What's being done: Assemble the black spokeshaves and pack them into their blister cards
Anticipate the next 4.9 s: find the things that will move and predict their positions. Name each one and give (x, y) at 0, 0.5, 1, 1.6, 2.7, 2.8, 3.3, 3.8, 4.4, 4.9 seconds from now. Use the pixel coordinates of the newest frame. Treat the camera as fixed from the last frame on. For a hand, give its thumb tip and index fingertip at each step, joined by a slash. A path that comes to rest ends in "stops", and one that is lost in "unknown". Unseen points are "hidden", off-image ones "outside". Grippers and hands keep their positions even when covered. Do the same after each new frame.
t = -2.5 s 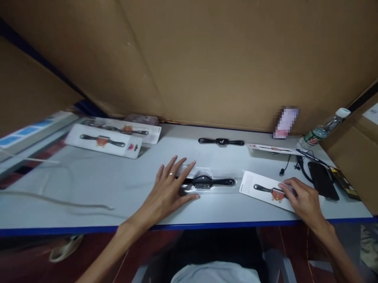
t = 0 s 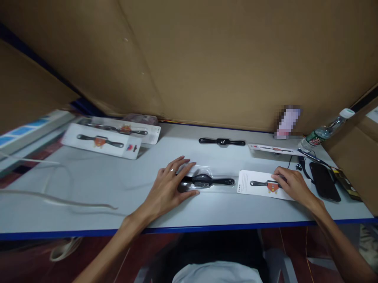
black spokeshave: (203, 181) (203, 181) (203, 181) (203, 181) (203, 181) (203, 181) (203, 181) (175, 186) (183, 185) (182, 187)
clear plastic blister: (204, 180) (204, 180) (204, 180) (204, 180) (204, 180) (204, 180) (204, 180) (173, 188) (183, 185) (181, 186)
white and yellow backing card: (272, 185) (270, 186) (266, 190) (264, 190) (257, 207) (255, 208) (254, 204) (257, 189) (257, 185) (257, 183)
left hand: (198, 187)/(197, 163) (197, 187)/(197, 164) (222, 197)/(226, 166) (223, 196)/(223, 168) (192, 203)/(199, 174) (164, 195)/(164, 173) (174, 180)/(166, 154) (191, 183)/(194, 175) (193, 182)/(193, 178) (178, 161)/(191, 153)
right hand: (273, 174)/(275, 180) (271, 175)/(274, 182) (268, 177)/(271, 184) (267, 180)/(270, 184) (261, 194)/(265, 200) (260, 198)/(263, 203) (254, 196)/(260, 199) (255, 182)/(263, 187) (253, 177)/(260, 182) (255, 177)/(262, 180)

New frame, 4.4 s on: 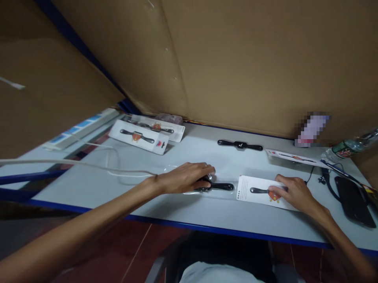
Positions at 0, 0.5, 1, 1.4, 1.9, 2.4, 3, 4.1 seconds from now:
black spokeshave: (204, 185) (201, 186) (201, 186) (203, 187) (203, 186) (203, 185) (205, 187) (212, 192)
clear plastic blister: (204, 185) (201, 185) (201, 185) (200, 187) (204, 185) (203, 184) (205, 187) (209, 191)
white and yellow backing card: (273, 193) (274, 191) (283, 188) (291, 185) (282, 187) (274, 189) (266, 189) hidden
left hand: (211, 183)/(211, 178) (202, 162)/(212, 155) (175, 151)/(182, 147) (211, 202)/(216, 169) (209, 198)/(217, 169) (209, 197)/(217, 171) (212, 198)/(220, 172) (186, 178)/(188, 173)

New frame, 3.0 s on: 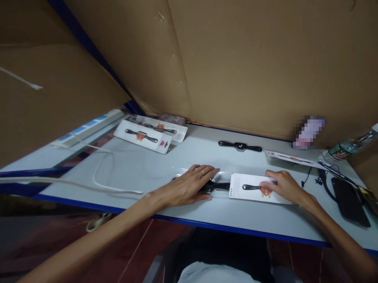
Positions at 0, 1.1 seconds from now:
black spokeshave: (206, 186) (212, 191)
left hand: (212, 196)/(221, 171) (188, 176)/(189, 172)

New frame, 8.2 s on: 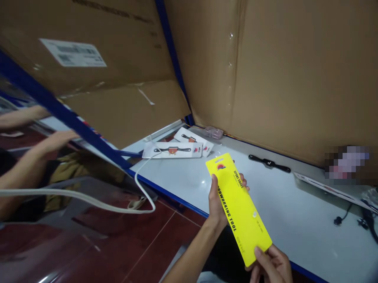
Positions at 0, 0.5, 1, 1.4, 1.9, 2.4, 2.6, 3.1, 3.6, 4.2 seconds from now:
white and yellow backing card: (239, 209) (261, 213) (282, 216) (299, 219) (281, 207) stops
clear plastic blister: (236, 204) (221, 187) (200, 181) (207, 193) (208, 196) (208, 195) (206, 194) (215, 198) (233, 198) (227, 209)
black spokeshave: (269, 164) (269, 164) (269, 164) (269, 164) (269, 164) (269, 164) (269, 164) (270, 159) (232, 194) (225, 202)
left hand: (214, 170)/(233, 161) (198, 164)/(222, 159) (180, 161)/(202, 158) (185, 169)/(208, 166) (189, 172)/(209, 167) (190, 171)/(210, 168) (185, 171)/(209, 167) (191, 174)/(213, 165) (211, 179)/(230, 173) (209, 180)/(226, 174)

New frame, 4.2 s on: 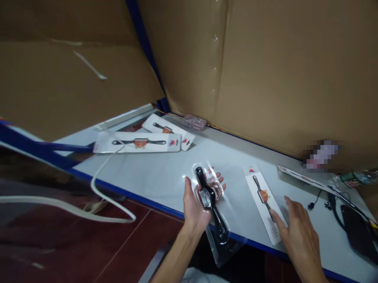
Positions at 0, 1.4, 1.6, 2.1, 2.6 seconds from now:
white and yellow backing card: (264, 200) (307, 260) (303, 260) (303, 261) (295, 271)
clear plastic blister: (211, 206) (203, 188) (203, 190) (199, 193) (199, 195)
black spokeshave: (209, 200) (203, 187) (203, 190) (199, 192) (199, 194)
left hand: (190, 177)/(210, 169) (172, 174)/(197, 160) (173, 177)/(196, 163) (168, 179)/(193, 165) (166, 181)/(192, 167)
right hand: (274, 209)/(280, 199) (279, 238)/(272, 238) (278, 235)/(266, 239) (271, 233)/(270, 228) (266, 242)/(261, 237)

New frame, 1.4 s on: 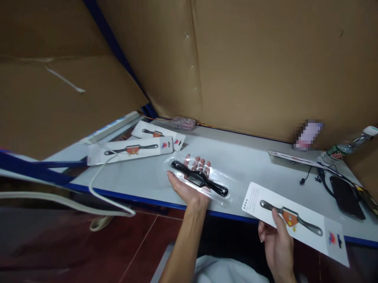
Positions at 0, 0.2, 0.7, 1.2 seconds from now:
white and yellow backing card: (292, 220) (290, 220) (289, 220) (283, 230)
left hand: (166, 171)/(189, 156) (167, 174)/(188, 159) (163, 176)/(185, 161) (161, 178)/(184, 162)
right hand: (270, 208)/(266, 211) (269, 207)/(261, 214) (262, 205)/(263, 203) (258, 213)/(255, 212)

